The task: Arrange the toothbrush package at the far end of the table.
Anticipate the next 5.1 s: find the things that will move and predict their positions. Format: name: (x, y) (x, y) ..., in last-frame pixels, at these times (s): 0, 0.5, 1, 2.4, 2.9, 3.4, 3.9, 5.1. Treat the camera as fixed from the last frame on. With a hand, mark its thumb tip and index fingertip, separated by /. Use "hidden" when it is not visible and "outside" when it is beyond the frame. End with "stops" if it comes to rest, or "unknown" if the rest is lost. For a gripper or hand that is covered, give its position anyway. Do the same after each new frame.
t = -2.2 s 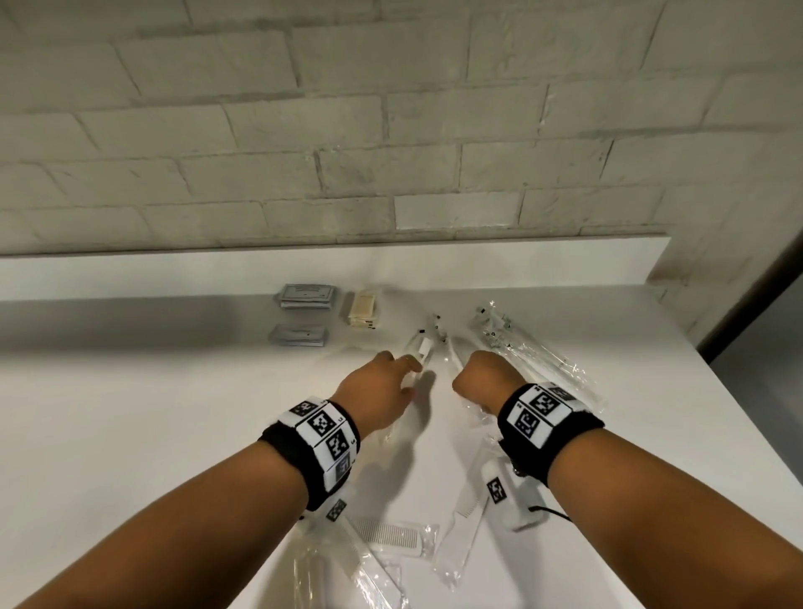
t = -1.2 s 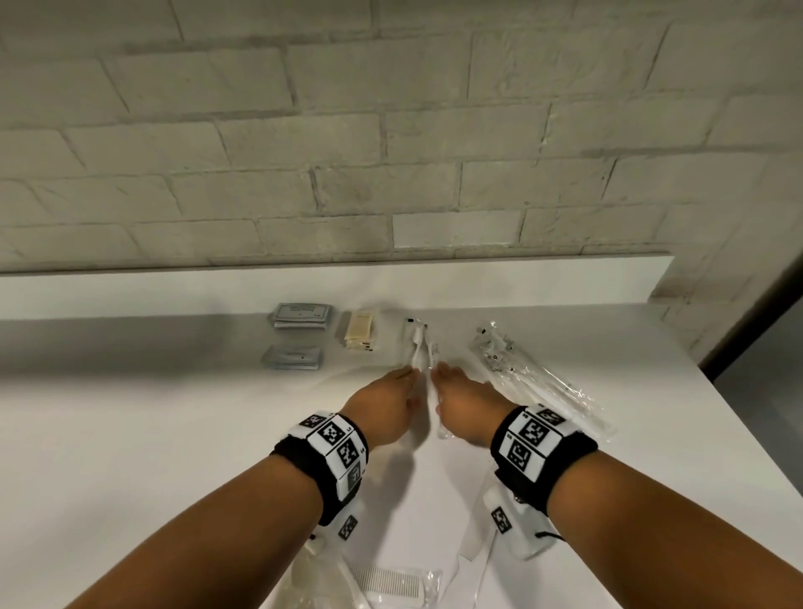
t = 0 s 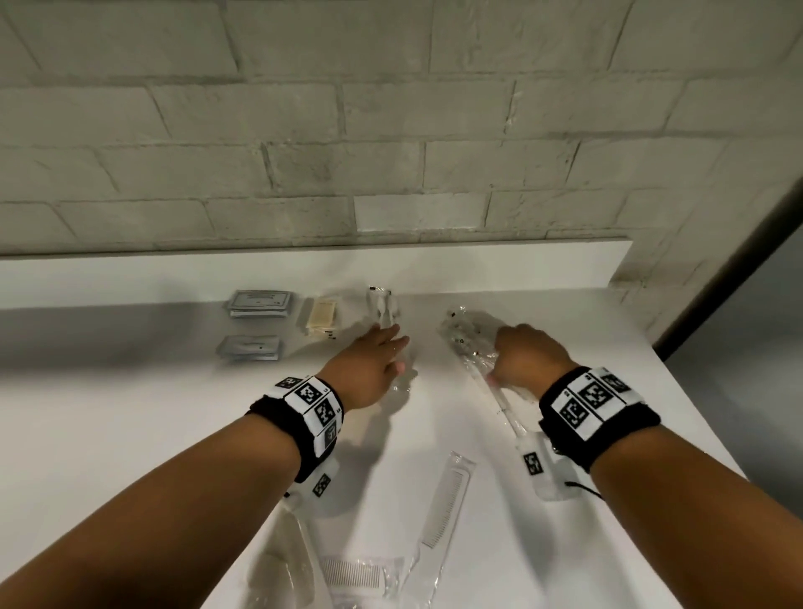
wrapped white toothbrush: (496, 354) (478, 344) (495, 346) (412, 333) stops
wrapped white toothbrush: (496, 392) (496, 392) (496, 392) (496, 392) (486, 359) (446, 356) (427, 338) (423, 340)
wrapped white toothbrush: hidden hidden hidden (499, 343) (500, 336) (500, 336) (500, 336) (444, 332)
left hand: (400, 360)/(404, 333) (401, 367)/(403, 343) (400, 366)/(400, 338) (413, 374)/(423, 342) (426, 387)/(430, 371) (424, 384)/(426, 362) (424, 386)/(424, 357) (417, 360)/(402, 319)
right hand: (492, 373)/(501, 350) (460, 321)/(466, 320) (499, 354)/(503, 355) (500, 338)/(508, 349) (491, 372)/(486, 376) (461, 379)/(444, 366) (444, 358)/(432, 329) (451, 331)/(448, 321)

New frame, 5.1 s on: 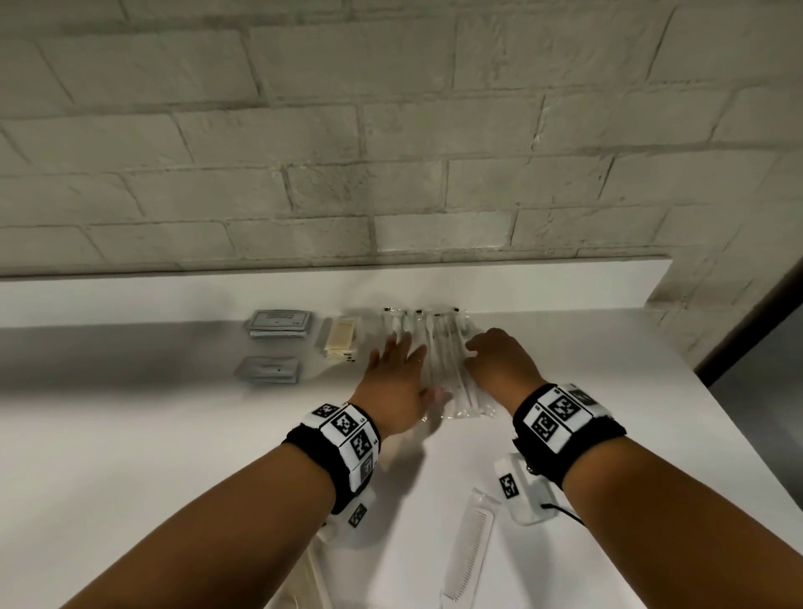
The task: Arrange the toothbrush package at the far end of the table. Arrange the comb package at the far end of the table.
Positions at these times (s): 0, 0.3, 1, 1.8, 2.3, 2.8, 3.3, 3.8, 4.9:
wrapped white comb: (468, 555) (468, 555) (468, 555) outside (432, 601) (364, 572) outside outside (653, 399)
wrapped white comb: (314, 583) (314, 583) (314, 583) outside outside outside outside (301, 590) (557, 393)
wrapped white comb: outside outside outside outside (388, 594) (378, 575) outside outside (592, 544)
wrapped white comb: outside outside outside outside outside outside (286, 592) (314, 569) (587, 549)
wrapped white comb: hidden hidden hidden outside outside outside outside outside (616, 582)
left hand: (438, 387)/(422, 343) (427, 381)/(401, 342) (425, 378)/(405, 332) outside outside outside outside outside/(269, 606) (571, 408)/(558, 419)
right hand: (474, 356)/(471, 344) (458, 377)/(457, 360) (485, 376)/(490, 350) outside outside/(410, 601) outside/(377, 553) outside outside (666, 380)/(672, 352)

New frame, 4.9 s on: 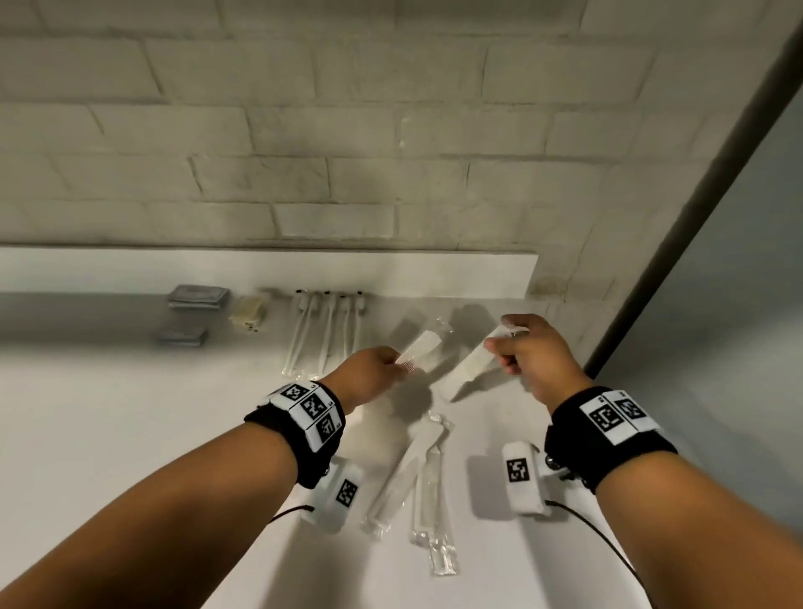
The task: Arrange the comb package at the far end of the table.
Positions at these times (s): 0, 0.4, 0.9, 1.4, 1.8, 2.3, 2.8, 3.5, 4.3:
wrapped white comb: (477, 362) (494, 343) (450, 356) (439, 353) (453, 355) (442, 351) (444, 351) (438, 347) (435, 348)
wrapped white comb: (408, 357) (412, 329) (410, 353) (412, 348) (410, 360) stops
wrapped white comb: (424, 483) (424, 483) (424, 483) (424, 483) (424, 483) (424, 483) (424, 483) (424, 483) (482, 330)
left hand: (410, 366)/(402, 377) (410, 308)/(426, 319) (405, 347)/(416, 337) (412, 372)/(404, 368) (411, 379)/(419, 341) (417, 370)/(420, 326) (416, 371)/(414, 339) (418, 369)/(415, 328) (410, 323)/(406, 301)
right hand: (487, 346)/(499, 324) (489, 303)/(479, 304) (480, 333)/(483, 337) (459, 353)/(457, 347) (465, 369)/(447, 336) (445, 368)/(434, 330) (442, 370)/(435, 333) (433, 359)/(431, 318) (520, 362)/(516, 361)

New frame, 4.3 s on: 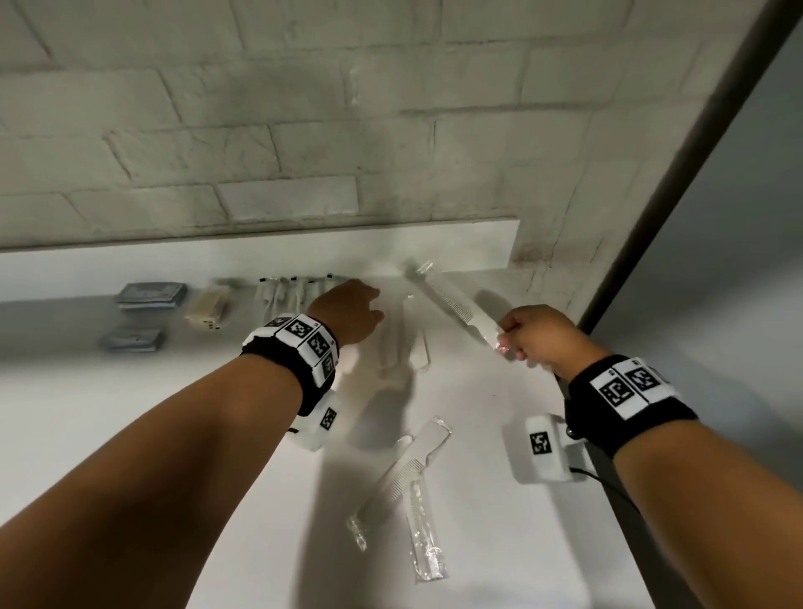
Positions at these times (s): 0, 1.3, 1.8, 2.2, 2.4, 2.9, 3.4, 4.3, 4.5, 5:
wrapped white comb: (388, 342) (392, 357) (388, 321) stops
wrapped white comb: (462, 308) (435, 344) (444, 334) (444, 334) (442, 324) (452, 331) (447, 324) stops
wrapped white comb: (395, 482) (395, 482) (404, 447) (475, 335) (484, 342) (476, 333) (474, 329) (474, 329) (474, 329) (498, 323)
wrapped white comb: (422, 515) (422, 515) (422, 515) (422, 515) (422, 515) (422, 515) (422, 515) (515, 352) (525, 344) (508, 330)
left hand: (383, 308)/(377, 283) (423, 337)/(418, 318) (399, 312)/(401, 297) (429, 317)/(429, 302) (452, 346)/(447, 324) (454, 356)/(443, 349) (422, 312)/(426, 301) (433, 327)/(433, 318) (469, 339)/(466, 325) (488, 355)/(480, 339)
right hand: (504, 341)/(499, 339) (446, 368)/(422, 346) (450, 447)/(439, 433) (489, 359)/(495, 357) (491, 354)/(492, 329) (484, 354)/(468, 326) (456, 392)/(433, 398) (528, 365)/(530, 356) (529, 350)/(533, 360) (519, 341)/(512, 326)

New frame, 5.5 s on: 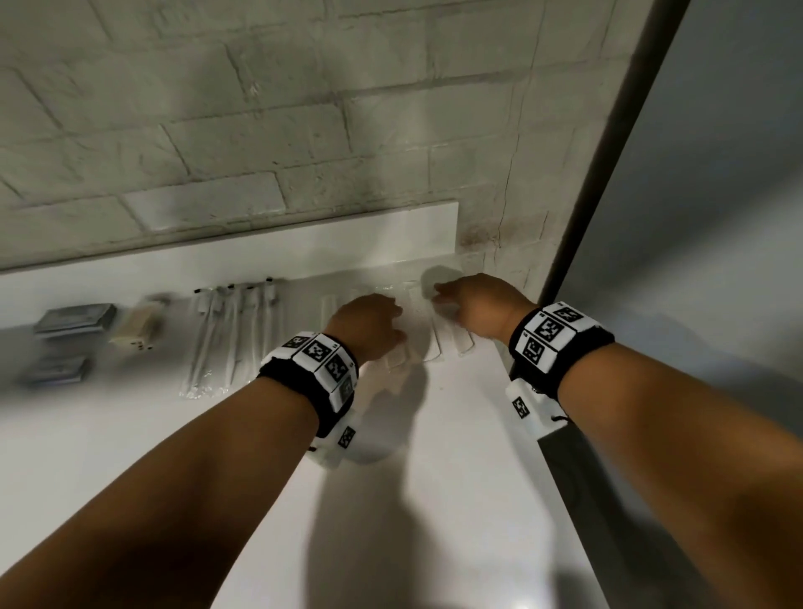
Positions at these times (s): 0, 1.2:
wrapped white comb: (453, 318) (442, 297)
left hand: (407, 331)/(400, 301) (351, 336)/(348, 312)
right hand: (445, 308)/(433, 293) (390, 347)/(387, 340)

